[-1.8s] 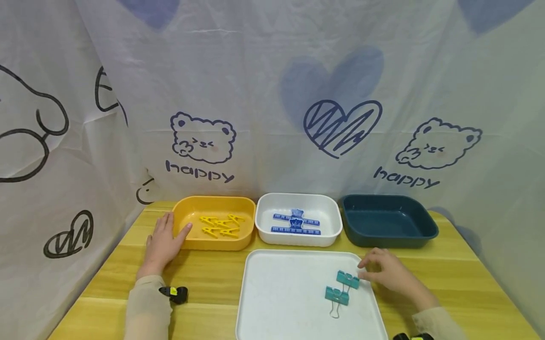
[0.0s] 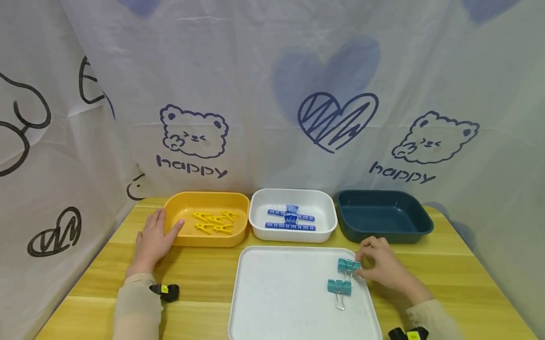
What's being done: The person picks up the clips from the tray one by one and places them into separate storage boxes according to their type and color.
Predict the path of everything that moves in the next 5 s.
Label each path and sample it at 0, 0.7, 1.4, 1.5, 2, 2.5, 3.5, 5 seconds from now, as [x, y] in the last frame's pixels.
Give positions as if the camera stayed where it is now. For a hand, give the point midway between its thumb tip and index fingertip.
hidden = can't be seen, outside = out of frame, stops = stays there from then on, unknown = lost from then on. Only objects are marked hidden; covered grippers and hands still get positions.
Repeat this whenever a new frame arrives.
teal binder clip: [349, 266] [361, 253] [356, 249] [355, 249] [347, 250] [346, 254] [371, 240] [387, 217]
teal binder clip: [340, 287] [348, 274] [350, 271] [350, 271] [343, 275] stops
right hand: [350, 263] [361, 252] [357, 246] [357, 246] [350, 249] [348, 253] [373, 242] [387, 223]

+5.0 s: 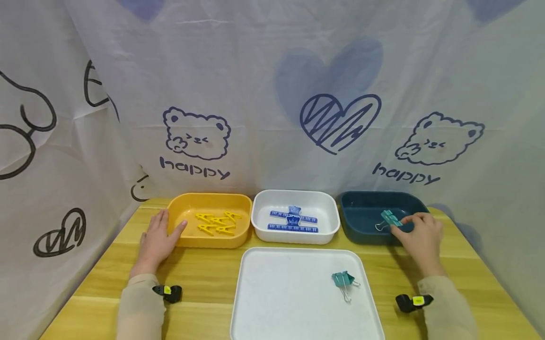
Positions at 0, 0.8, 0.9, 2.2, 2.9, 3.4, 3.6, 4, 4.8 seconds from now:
right hand: [390, 225] [383, 228] [383, 227] [383, 224] [387, 225] [372, 236] [367, 242] [351, 260] [339, 275]

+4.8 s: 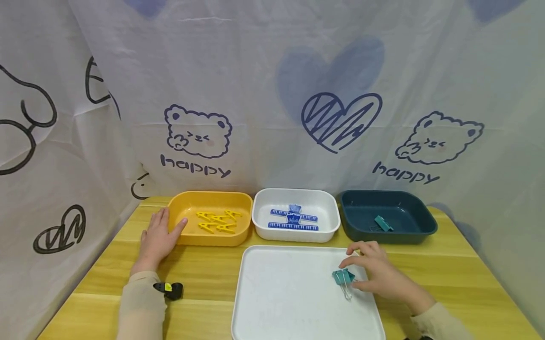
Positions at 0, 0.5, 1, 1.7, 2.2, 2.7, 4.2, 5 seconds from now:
teal binder clip: [343, 277] [344, 278] [346, 271] [360, 246] [364, 230] [364, 217] [357, 215] [358, 215]
right hand: [339, 273] [339, 272] [341, 266] [357, 243] [362, 228] [362, 216] [353, 207] [358, 212]

